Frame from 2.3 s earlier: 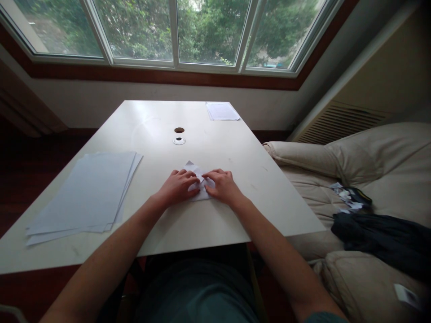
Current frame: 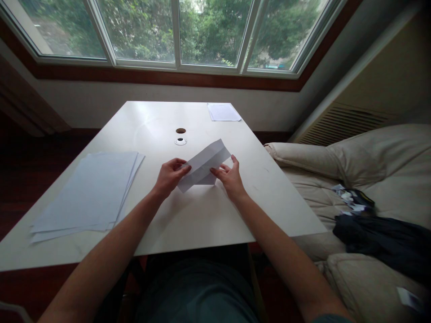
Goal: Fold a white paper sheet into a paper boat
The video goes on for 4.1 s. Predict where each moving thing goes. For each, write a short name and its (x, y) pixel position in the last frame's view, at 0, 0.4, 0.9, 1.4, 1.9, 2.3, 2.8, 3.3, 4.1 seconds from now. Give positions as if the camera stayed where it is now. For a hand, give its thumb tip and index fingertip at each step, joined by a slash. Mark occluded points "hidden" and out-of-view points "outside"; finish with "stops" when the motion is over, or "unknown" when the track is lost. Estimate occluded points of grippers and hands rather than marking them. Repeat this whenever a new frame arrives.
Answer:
folded white paper: (203, 167) (205, 168) (205, 178) (204, 177) (207, 176) (207, 175) (205, 173) (204, 173) (205, 169)
left hand: (192, 166)/(189, 166) (188, 164)/(187, 164) (192, 172)/(188, 159) (192, 176)/(194, 168) (195, 186)/(202, 185) (202, 192)/(200, 191) (195, 187)/(195, 189) (191, 183)/(193, 185) (190, 173)/(191, 171)
right hand: (213, 169)/(230, 155) (212, 170)/(219, 158) (217, 170)/(244, 149) (214, 175)/(213, 166) (212, 180)/(209, 178) (212, 183)/(208, 179) (209, 192)/(206, 179) (218, 181)/(210, 178) (222, 170)/(223, 158)

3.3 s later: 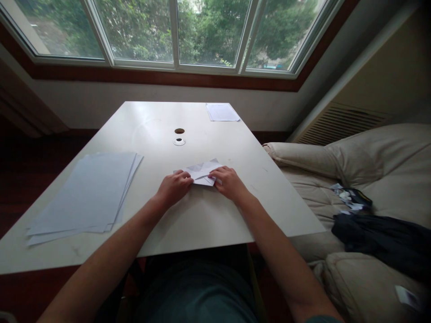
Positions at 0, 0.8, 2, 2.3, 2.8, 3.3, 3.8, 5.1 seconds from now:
left hand: (190, 184)/(192, 185) (189, 173)/(190, 171) (191, 191)/(196, 176) (187, 189)/(188, 185) (183, 177)/(182, 180) (185, 178)/(189, 174) (193, 187)/(202, 178) (188, 178)/(189, 170)
right hand: (217, 181)/(209, 178) (221, 170)/(222, 159) (210, 183)/(202, 180) (205, 194)/(202, 183) (211, 181)/(209, 184) (211, 178)/(210, 172) (207, 187)/(200, 177) (206, 182)/(203, 174)

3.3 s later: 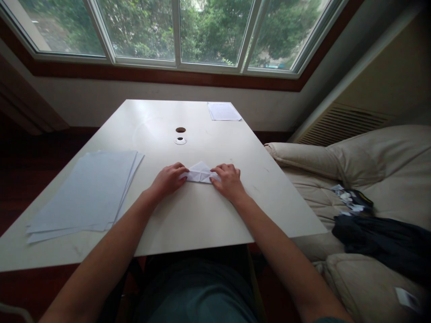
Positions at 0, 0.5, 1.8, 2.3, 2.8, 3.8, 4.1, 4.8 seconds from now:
left hand: (185, 177)/(190, 173) (194, 187)/(203, 177) (189, 177)/(190, 169) (185, 176)/(182, 171) (188, 179)/(184, 178) (183, 172)/(189, 166) (186, 172)/(189, 171) (192, 166)/(190, 166)
right hand: (212, 178)/(211, 171) (207, 187)/(201, 176) (207, 181)/(204, 174) (207, 179)/(207, 178) (205, 182)/(203, 180) (199, 185)/(200, 184) (201, 188)/(200, 183) (204, 181)/(199, 175)

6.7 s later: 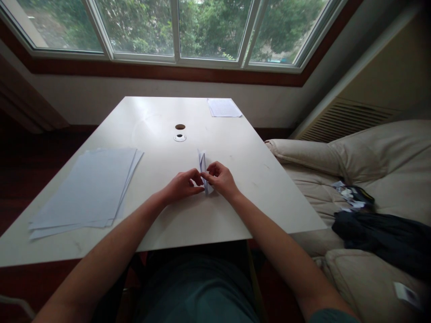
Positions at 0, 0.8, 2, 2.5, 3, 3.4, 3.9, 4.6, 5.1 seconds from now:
left hand: (202, 189)/(200, 183) (203, 187)/(202, 184) (202, 185)/(203, 181) (199, 184)/(202, 182) (198, 185)/(199, 184) (196, 183)/(196, 185) (195, 182)/(196, 184) (195, 184)/(199, 185) (198, 191)/(199, 184)
right hand: (202, 174)/(209, 171) (202, 173)/(208, 175) (203, 174)/(214, 150) (212, 168)/(211, 150) (214, 167)/(213, 153) (213, 165)/(213, 154) (213, 167)/(215, 149) (206, 181)/(201, 173) (206, 179)/(202, 174)

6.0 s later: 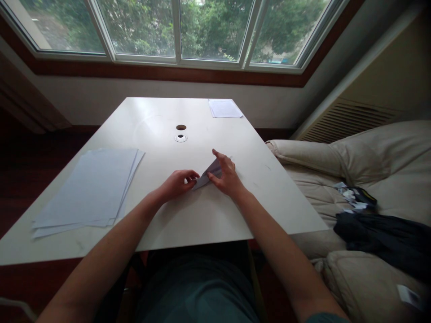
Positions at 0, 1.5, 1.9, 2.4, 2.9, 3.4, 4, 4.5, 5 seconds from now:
folded white paper: (209, 173) (209, 168) (205, 164) (208, 163) (187, 165) (187, 164) (197, 165) (201, 168) (200, 168)
left hand: (194, 182)/(200, 180) (195, 181)/(197, 175) (192, 178)/(194, 175) (198, 180)/(194, 176) (191, 183)/(202, 180) (189, 181)/(201, 177) (183, 170)/(183, 160) (186, 173)/(188, 165) (184, 173)/(185, 173)
right hand: (211, 174)/(213, 151) (214, 171)/(217, 147) (214, 171)/(213, 167) (203, 178)/(199, 174) (204, 179)/(200, 175) (207, 181)/(199, 172) (216, 175)/(211, 170) (220, 176)/(216, 173) (220, 172)/(216, 169)

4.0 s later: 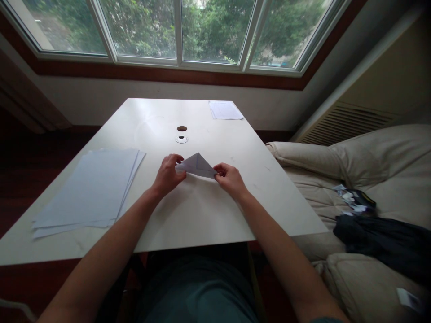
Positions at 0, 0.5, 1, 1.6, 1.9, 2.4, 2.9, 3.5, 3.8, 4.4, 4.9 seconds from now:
left hand: (183, 172)/(184, 161) (186, 174)/(189, 166) (185, 174)/(186, 174) (187, 174)/(187, 172) (187, 174)/(189, 172) (181, 174)/(184, 172) (181, 174)/(185, 173) (182, 174)/(185, 170) (183, 175)/(184, 173) stops
right hand: (216, 177)/(212, 171) (220, 178)/(216, 174) (221, 173)/(217, 170) (215, 174)/(214, 162) (218, 169)/(216, 160) (224, 171)/(217, 166) (224, 174)/(217, 171) (223, 171)/(221, 161) (224, 173)/(224, 163) (226, 176)/(223, 169) (221, 177)/(213, 175)

